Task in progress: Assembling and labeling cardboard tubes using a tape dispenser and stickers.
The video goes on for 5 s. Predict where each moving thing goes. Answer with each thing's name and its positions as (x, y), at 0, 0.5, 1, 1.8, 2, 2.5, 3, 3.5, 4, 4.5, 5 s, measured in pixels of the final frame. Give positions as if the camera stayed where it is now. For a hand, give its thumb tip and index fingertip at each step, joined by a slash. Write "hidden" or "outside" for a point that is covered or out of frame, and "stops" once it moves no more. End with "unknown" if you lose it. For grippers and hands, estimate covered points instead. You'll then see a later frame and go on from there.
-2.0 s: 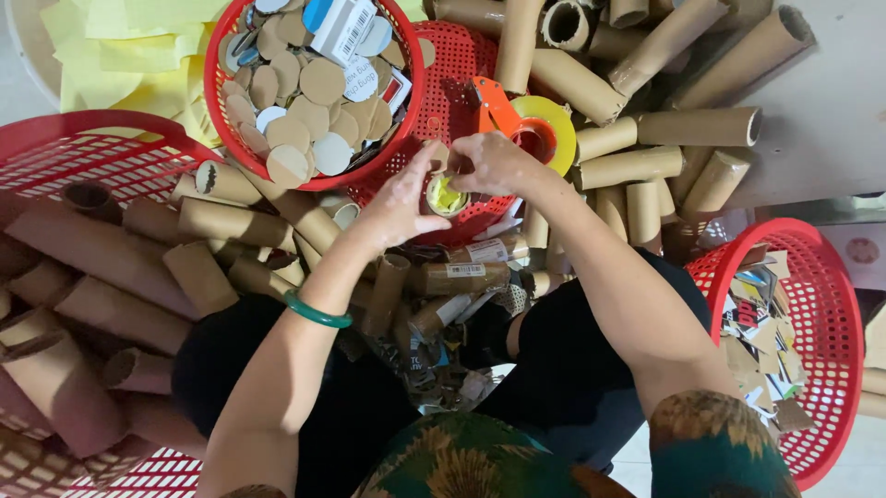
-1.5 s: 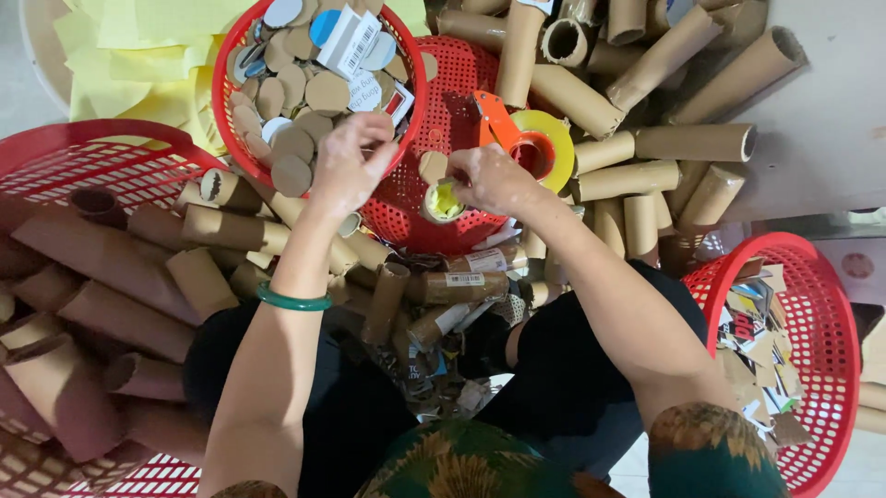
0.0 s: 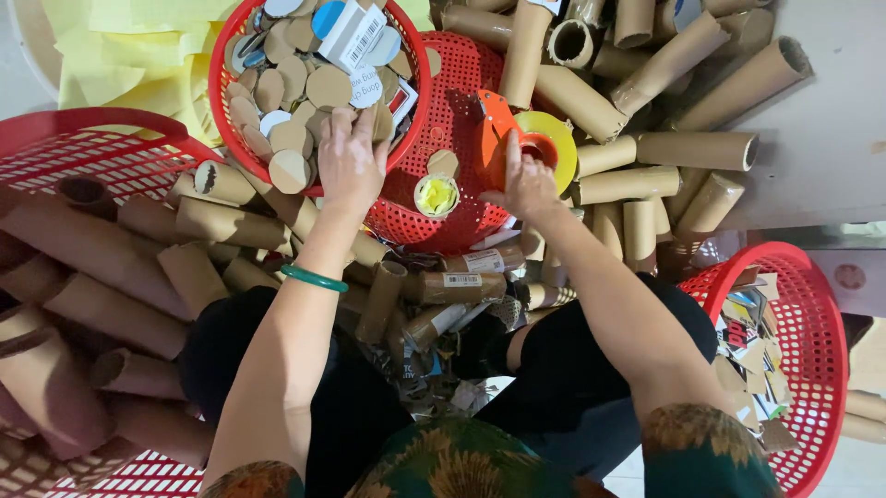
orange tape dispenser: (525, 144) (519, 143) (559, 152) (557, 169) (546, 175) (546, 197) (587, 203) (523, 203) (516, 208) (538, 184) (550, 190)
white and red disc: hidden (365, 114) (437, 163) (437, 174) (433, 171) (433, 171) (433, 171) (433, 171) (425, 183) (433, 176) (437, 183)
left hand: (384, 146)/(370, 112) (353, 115)/(351, 107) (417, 156)/(419, 151) (442, 172)/(422, 141) (413, 125)/(427, 120) (403, 124)/(405, 126) (363, 141)/(364, 146) (405, 180)/(404, 172) (438, 190)/(405, 157) (456, 194)/(429, 155) (450, 212)/(439, 154)
right hand: (483, 203)/(521, 126) (502, 179)/(524, 118) (568, 168)/(572, 128) (570, 186)/(573, 139) (583, 191)/(574, 145) (590, 221)/(563, 170) (607, 217)/(591, 185) (523, 217)/(526, 178) (520, 223)/(519, 186) (518, 224)/(525, 166) (560, 205)/(560, 158)

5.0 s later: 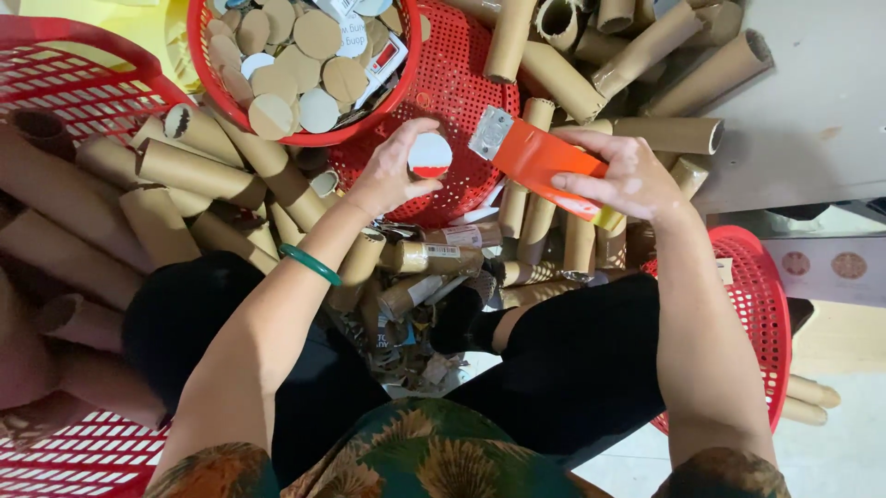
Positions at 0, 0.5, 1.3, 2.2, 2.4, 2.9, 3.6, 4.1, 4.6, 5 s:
short cardboard tube: (426, 166) (423, 157) (430, 165) (429, 165) (425, 167) (425, 167) (425, 167) (427, 169) (412, 148) (421, 160)
orange tape dispenser: (547, 166) (546, 170) (554, 169) (553, 169) (545, 174) (522, 180) (519, 188) (519, 196) (517, 125) (502, 135)
white and red disc: (429, 155) (424, 145) (432, 154) (430, 154) (429, 152) (429, 152) (429, 152) (428, 159) (400, 122) (392, 106)
left hand: (440, 186)/(434, 125) (436, 176)/(424, 119) (442, 186)/(433, 120) (438, 192)/(428, 112) (433, 166)/(423, 89) (424, 138)/(434, 132) (398, 152)/(401, 143) (455, 168)/(429, 127) (429, 139)/(399, 103) (404, 124)/(401, 94)
right hand: (556, 182)/(557, 135) (569, 192)/(558, 142) (573, 188)/(563, 138) (573, 189)/(564, 141) (577, 200)/(557, 147) (559, 209)/(534, 154) (525, 204)/(523, 168) (519, 212)/(513, 168) (475, 162)/(501, 107) (467, 159)/(484, 124)

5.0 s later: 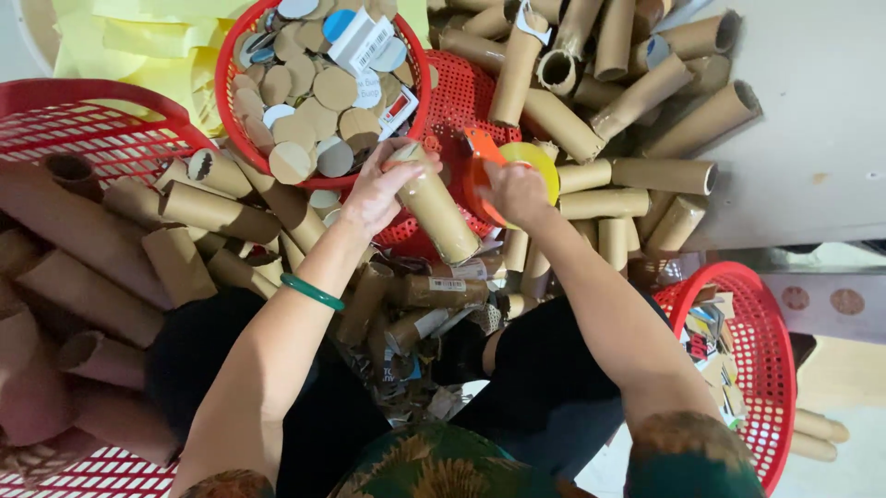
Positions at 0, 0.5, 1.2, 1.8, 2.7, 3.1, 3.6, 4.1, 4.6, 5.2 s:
short cardboard tube: (435, 205) (415, 166) (419, 215) stops
white barcode label: (363, 41) (363, 41) (363, 41) (358, 65) (397, 133) (401, 134) (403, 136) (404, 137) (405, 136) (452, 122)
left hand: (417, 170)/(414, 142) (431, 147)/(409, 129) (417, 211)/(396, 182) (417, 168)/(413, 164) (410, 128)/(417, 116) (412, 128)/(420, 118) (414, 131)/(422, 119) (416, 132)/(422, 122) (416, 131)/(422, 121) (415, 139)/(385, 120)
right hand: (476, 197)/(491, 164) (412, 219)/(446, 177) (420, 132)/(418, 95) (385, 94)/(375, 86) (451, 152)/(448, 153) (454, 152)/(451, 154) (457, 154)/(454, 156) (455, 154)/(451, 156) (456, 154)/(455, 154) (462, 146)/(459, 153)

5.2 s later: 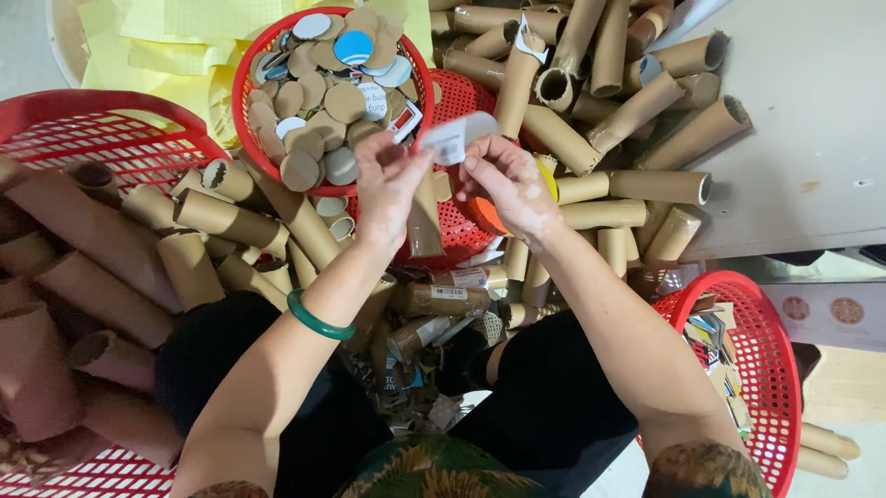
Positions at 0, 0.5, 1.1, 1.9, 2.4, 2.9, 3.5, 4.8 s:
short cardboard tube: (422, 221) (422, 221) (422, 221) (422, 221) (422, 221) (422, 221) (446, 205) (494, 213)
white barcode label: (458, 137) (479, 140) (426, 131) (473, 119) (470, 130) (445, 204) (433, 211) (460, 205)
white label backing paper: hidden hidden hidden hidden (393, 128) (343, 344) (371, 334) (371, 334)
left hand: (422, 153)/(393, 135) (451, 174)/(445, 169) (373, 140)/(376, 138) (444, 175)/(452, 161) (380, 137)/(380, 136) (389, 266)/(369, 245) (427, 261)/(400, 214) (454, 256)/(453, 207)
right hand: (467, 160)/(464, 167) (466, 176)/(471, 173) (582, 134)/(580, 136) (511, 133)/(492, 120) (509, 135)/(515, 135) (466, 192)/(473, 191) (457, 200)/(463, 191) (478, 223)/(460, 160)

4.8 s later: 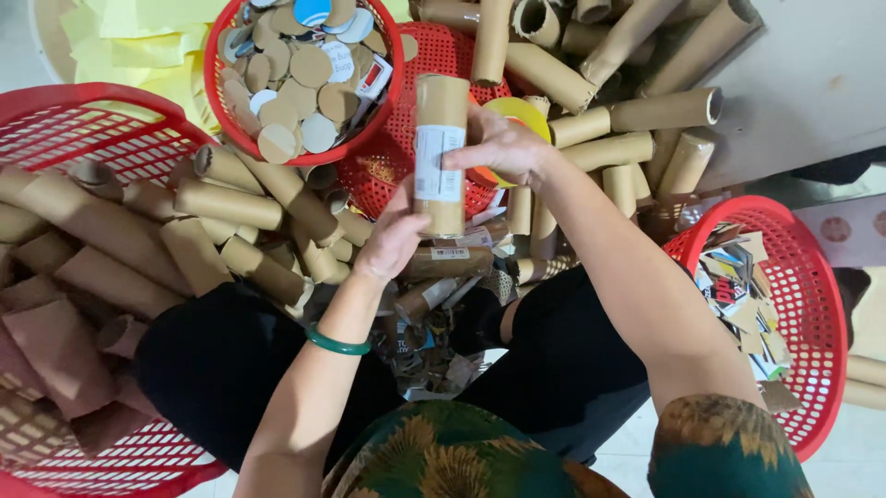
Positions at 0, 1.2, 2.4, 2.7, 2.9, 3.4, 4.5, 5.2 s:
short cardboard tube: (440, 156) (437, 197) (461, 306) stops
orange tape dispenser: (509, 136) (509, 136) (500, 140) (500, 143) (503, 141) (503, 139) (556, 144) (550, 143)
white barcode label: (439, 163) (445, 188) (458, 308) stops
long cardboard tube: hidden (274, 187) (274, 187) (274, 187) (274, 187) (274, 187) (366, 122) (396, 160)
left hand: (429, 214)/(427, 164) (468, 203)/(447, 168) (423, 168)/(421, 158) (427, 161)/(421, 139) (388, 170)/(385, 166) (326, 209)/(272, 206) (430, 168)/(406, 125) (429, 193)/(405, 155)
right hand: (442, 175)/(425, 112) (427, 145)/(421, 126) (458, 175)/(466, 156) (473, 195)/(486, 126) (474, 198)/(487, 123) (467, 196)/(483, 122) (579, 135)/(571, 118) (565, 135)/(561, 113)

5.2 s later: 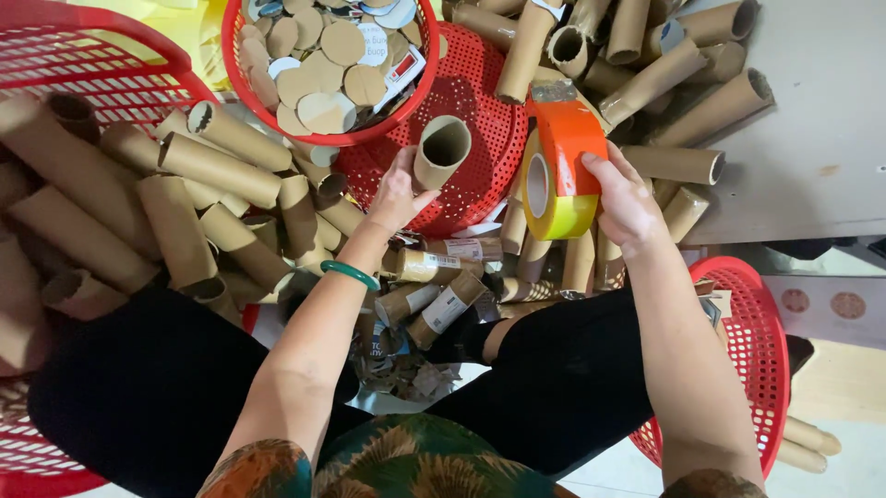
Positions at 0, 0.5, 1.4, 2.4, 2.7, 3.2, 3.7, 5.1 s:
orange tape dispenser: (563, 162) (563, 160) (558, 154) (575, 173) (576, 175) (575, 177) (563, 212) (541, 212)
long cardboard tube: (440, 152) (462, 158) (462, 158) (462, 158) (462, 158) (462, 158) hidden (444, 164)
large brown cardboard disc: hidden hidden (381, 160) (461, 135) (460, 139) (455, 142) hidden (448, 142)
left hand: (437, 192)/(419, 149) (392, 156)/(415, 131) (385, 180)/(373, 159) (445, 172)/(457, 55) (444, 175)/(458, 62) (443, 177)/(454, 62) (476, 140)/(491, 139) (487, 169)/(443, 103)
right hand: (589, 156)/(583, 135) (589, 157)/(586, 134) (581, 155)/(579, 127) (601, 182)/(594, 145) (598, 187)/(592, 151) (603, 193)/(594, 153) (611, 266)/(590, 194) (551, 231)/(547, 185)

